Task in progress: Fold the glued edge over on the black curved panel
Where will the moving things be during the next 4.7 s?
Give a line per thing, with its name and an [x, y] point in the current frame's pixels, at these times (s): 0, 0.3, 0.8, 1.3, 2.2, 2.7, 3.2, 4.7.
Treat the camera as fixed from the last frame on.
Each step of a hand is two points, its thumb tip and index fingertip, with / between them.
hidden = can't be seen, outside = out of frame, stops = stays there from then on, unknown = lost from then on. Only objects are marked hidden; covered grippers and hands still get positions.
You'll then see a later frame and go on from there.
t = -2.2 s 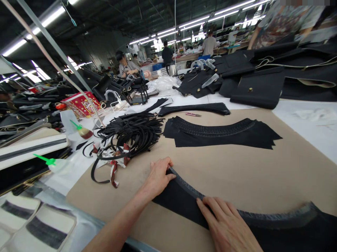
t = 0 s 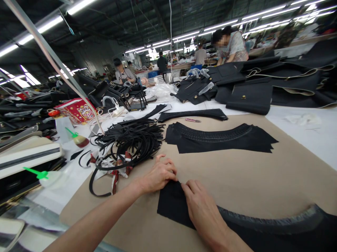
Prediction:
black curved panel: [232, 231] [231, 231] [229, 230] [227, 228] [224, 227] [230, 232] [241, 238] [255, 244]
left hand: [172, 178]/[177, 184] [167, 177]/[176, 181] [166, 187]/[176, 185] [165, 189]/[175, 183] [158, 191]/[172, 183] [158, 192]/[172, 185] [186, 196]/[195, 195] [189, 208]/[207, 204]
right hand: [192, 196]/[180, 190] [193, 199]/[180, 188] [188, 194]/[176, 185] [187, 193]/[175, 181] [180, 189]/[169, 178] [180, 185]/[173, 174] [202, 202]/[197, 196] [233, 220]/[226, 224]

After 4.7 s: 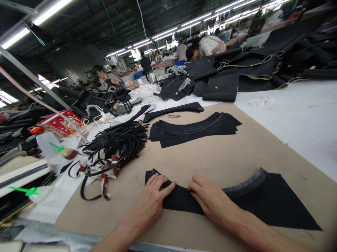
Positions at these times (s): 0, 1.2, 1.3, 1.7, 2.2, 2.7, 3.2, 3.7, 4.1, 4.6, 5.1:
black curved panel: [208, 204] [215, 209] [214, 210] [215, 211] [214, 210] [218, 212] [211, 220] [212, 220] [215, 220] stops
left hand: [162, 190]/[176, 184] [188, 196]/[195, 190] [193, 199]/[199, 191] [196, 198]/[206, 198] [197, 207]/[207, 196] [197, 213]/[209, 197] [194, 208]/[207, 202] [212, 215]/[221, 210] [215, 217]/[223, 207] [221, 217]/[233, 214] [229, 219]/[241, 220]
right hand: [194, 191]/[189, 196] [210, 199]/[208, 200] [211, 199]/[207, 199] [214, 198]/[210, 201] [218, 198]/[218, 204] [227, 200]/[228, 207] [220, 211]/[219, 212] [232, 214]/[234, 217] [245, 215]/[245, 220] [248, 216]/[243, 216] [250, 219]/[248, 224]

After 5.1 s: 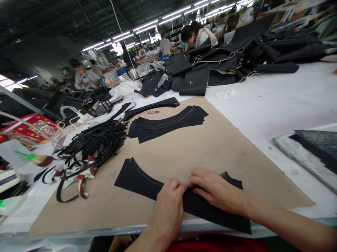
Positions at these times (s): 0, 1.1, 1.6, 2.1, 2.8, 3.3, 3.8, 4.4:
left hand: [180, 192]/[189, 191] [198, 204]/[201, 190] [201, 194]/[204, 184] [205, 190]/[215, 188] [214, 190]/[217, 180] [218, 187]/[228, 184] [224, 198]/[227, 183] [224, 198]/[232, 183]
right hand: [195, 189]/[192, 193] [205, 189]/[208, 193] [215, 190]/[213, 189] [220, 186]/[218, 186] [228, 186]/[222, 181] [232, 182]/[230, 183] [243, 181]/[235, 184] [252, 177]/[235, 177]

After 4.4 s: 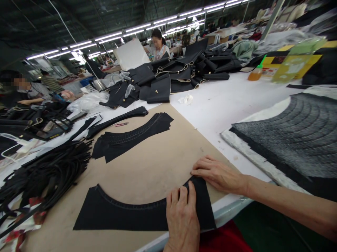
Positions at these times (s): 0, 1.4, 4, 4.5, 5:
black curved panel: [134, 218] [137, 223] [128, 227] [137, 225] [132, 194]
left hand: [186, 200]/[190, 183] [138, 216]/[146, 203] [81, 219]/[85, 203] [69, 216]/[71, 204] [80, 190]/[74, 195]
right hand: [201, 174]/[191, 176] [193, 195]/[180, 179] unknown

